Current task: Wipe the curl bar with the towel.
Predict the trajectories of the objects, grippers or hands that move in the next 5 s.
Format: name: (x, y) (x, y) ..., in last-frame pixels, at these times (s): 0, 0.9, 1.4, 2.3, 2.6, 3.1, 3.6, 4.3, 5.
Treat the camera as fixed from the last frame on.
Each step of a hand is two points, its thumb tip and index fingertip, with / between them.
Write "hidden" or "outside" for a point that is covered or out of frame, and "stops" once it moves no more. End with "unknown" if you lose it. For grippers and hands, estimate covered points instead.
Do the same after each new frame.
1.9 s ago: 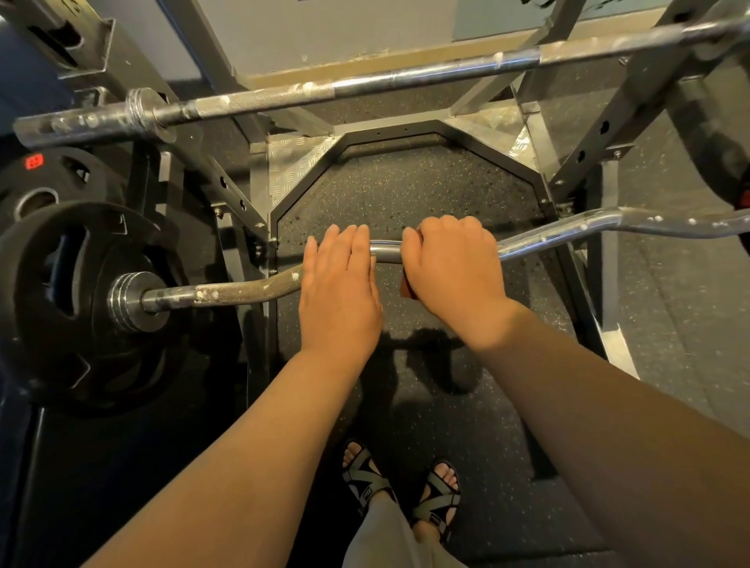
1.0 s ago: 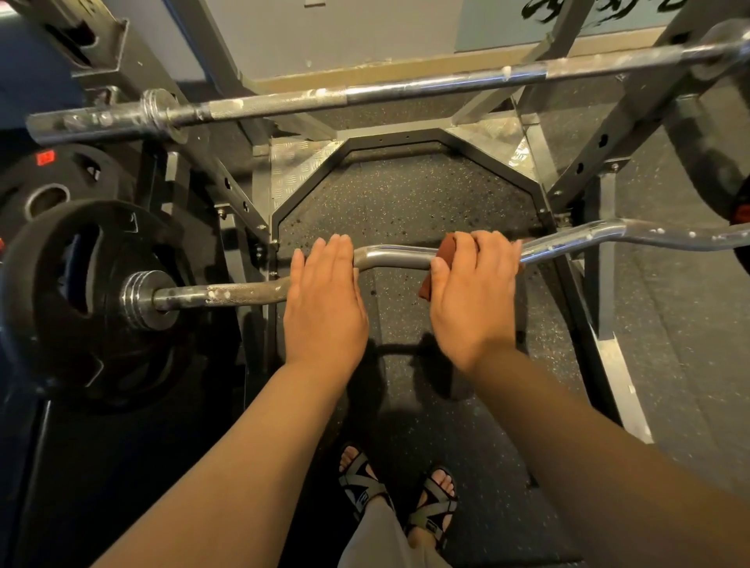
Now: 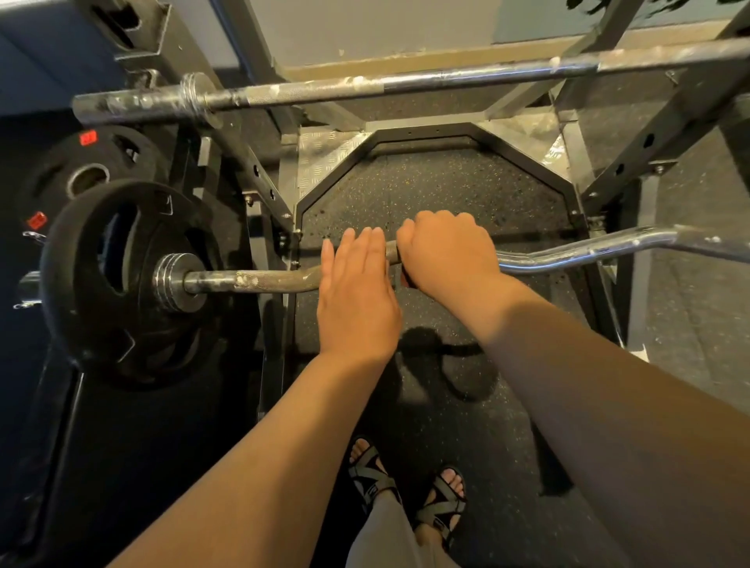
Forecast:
small reddish-brown towel: (434, 255) (429, 245) (441, 248) (484, 251) (514, 253) (545, 251) (528, 254) (509, 267) (525, 257)
left hand: (375, 263)/(372, 223) (387, 256)/(374, 222) (381, 255)/(376, 226) (404, 251)/(392, 218) (408, 251)/(400, 217) (427, 252)/(420, 219) (428, 255)/(422, 218) (434, 261)/(430, 224) (442, 259)/(435, 221)
right hand: (411, 232)/(419, 232) (398, 229)/(405, 240) (410, 255)/(416, 236) (453, 255)/(465, 245) (490, 255)/(494, 250) (522, 252)/(522, 252) (495, 258)/(504, 253) (495, 267)/(508, 237) (493, 255)/(497, 251)

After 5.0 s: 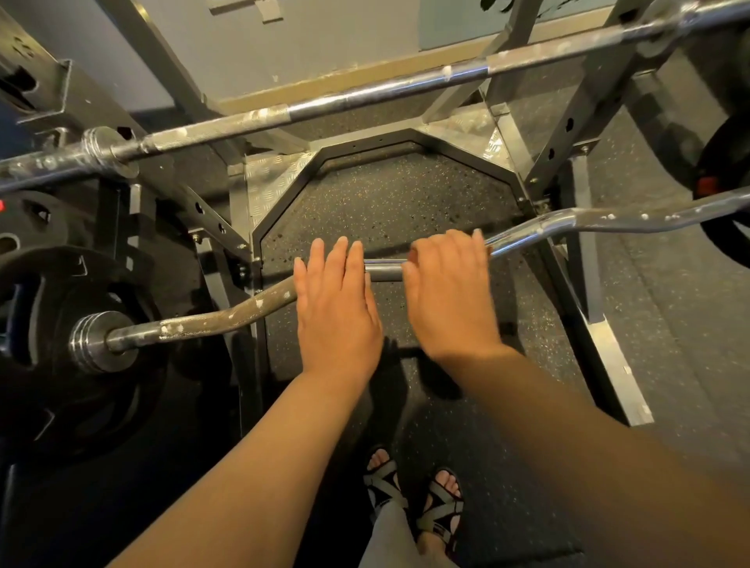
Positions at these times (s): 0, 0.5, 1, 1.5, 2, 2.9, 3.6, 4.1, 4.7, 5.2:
small reddish-brown towel: (443, 260) (424, 262) (424, 263) (456, 255) (473, 256) (531, 227) (527, 228) (546, 220) (489, 244) (453, 256)
left hand: (360, 276)/(351, 239) (361, 278)/(354, 241) (360, 278)/(356, 247) (422, 270)/(405, 242) (423, 267)/(408, 247) (433, 262)/(415, 242) (436, 263)/(417, 244) (432, 264)/(417, 244) (433, 265)/(415, 242) (408, 274)/(392, 241)
right hand: (411, 263)/(418, 258) (393, 270)/(402, 254) (404, 273)/(412, 250) (435, 271)/(433, 258) (458, 269)/(453, 251) (500, 234)/(508, 228) (489, 242)/(485, 225) (518, 256)/(532, 214) (462, 255)/(453, 244) (439, 269)/(434, 248)

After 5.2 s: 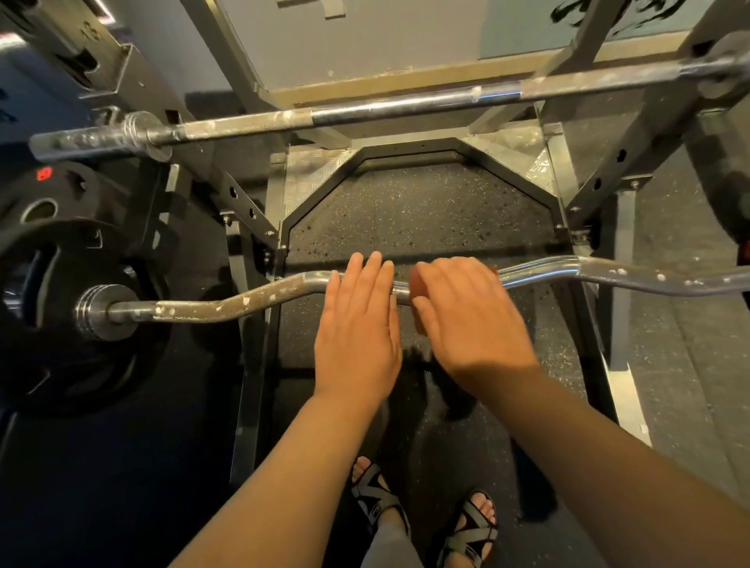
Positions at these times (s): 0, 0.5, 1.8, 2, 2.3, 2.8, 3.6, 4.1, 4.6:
small reddish-brown towel: (443, 286) (411, 292) (403, 290) (480, 286) (451, 290) (520, 274) (601, 273) (607, 275) (639, 275)
left hand: (390, 298)/(384, 261) (316, 301)/(309, 260) (335, 292)/(326, 256) (335, 289)/(326, 257) (381, 285)/(370, 257) (435, 291)/(424, 266) (503, 283)/(488, 254) (520, 273)/(504, 248) (537, 267)/(519, 243)
right hand: (424, 298)/(427, 274) (395, 295)/(407, 262) (381, 306)/(388, 265) (457, 296)/(468, 264) (427, 303)/(432, 283) (501, 288)/(501, 262) (577, 254)/(577, 250) (582, 275)/(592, 239) (613, 267)/(618, 253)

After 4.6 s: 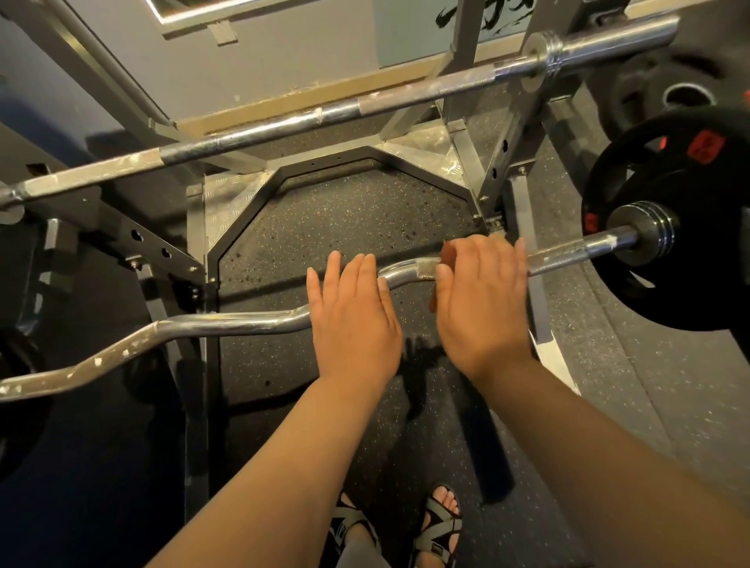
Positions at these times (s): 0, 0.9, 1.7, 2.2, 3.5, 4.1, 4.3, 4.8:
small reddish-brown towel: (471, 267) (478, 272) (472, 275) (485, 272) (485, 269) (460, 268) (477, 272) (535, 264)
left hand: (377, 277)/(369, 254) (398, 273)/(395, 252) (397, 271)/(396, 248) (396, 269)/(391, 248) (431, 269)/(417, 247) (427, 270)/(414, 244) (427, 269)/(415, 244) (429, 265)/(419, 248)
right hand: (444, 265)/(455, 249) (472, 236)/(462, 247) (467, 267)/(472, 245) (481, 277)/(486, 251) (459, 277)/(463, 262) (446, 264)/(442, 249) (477, 291)/(468, 259) (520, 247)/(516, 249)

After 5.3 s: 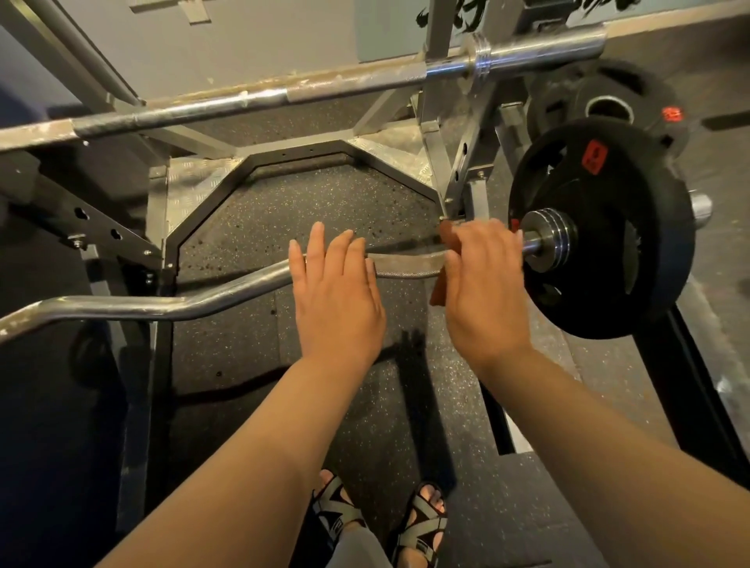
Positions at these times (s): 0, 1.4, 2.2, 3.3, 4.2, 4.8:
small reddish-brown towel: (466, 258) (466, 251) (498, 252) (506, 239) (505, 237) (496, 257)
left hand: (364, 259)/(358, 240) (380, 263)/(371, 241) stops
right hand: (451, 253)/(450, 238) (452, 252)/(443, 250) (483, 260)/(487, 226) (490, 259)/(499, 225) (482, 226)/(484, 213) (454, 246)/(458, 235)

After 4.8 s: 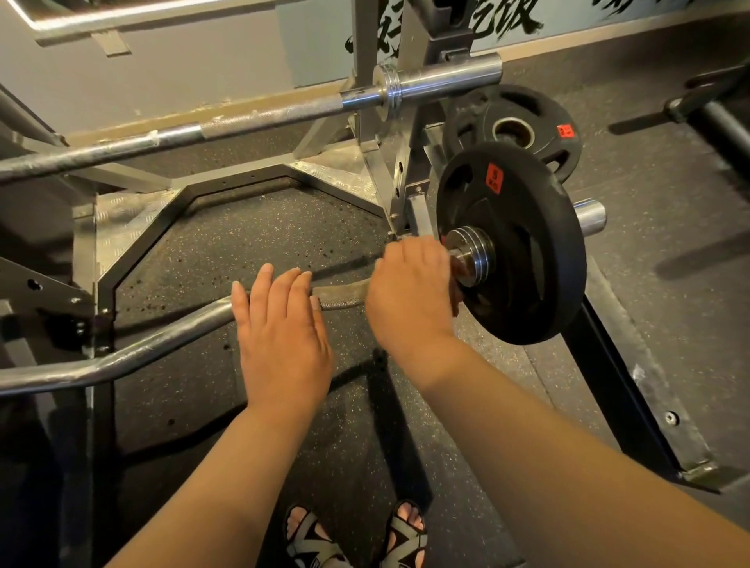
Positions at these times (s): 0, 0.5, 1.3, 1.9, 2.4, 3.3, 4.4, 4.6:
small reddish-brown towel: (424, 276) (424, 260) (427, 262) (402, 269) (375, 276) (399, 278) (367, 280) (368, 283)
left hand: (309, 298)/(301, 277) (309, 297)/(300, 276) (308, 298)/(300, 276) (308, 300)/(300, 271) (275, 314)/(265, 274) stops
right hand: (382, 270)/(388, 258) (406, 282)/(405, 252) (405, 265)/(403, 250) (383, 285)/(386, 254) (354, 292)/(356, 262) (385, 272)/(395, 256) (342, 288)/(345, 275) (351, 296)/(353, 277)

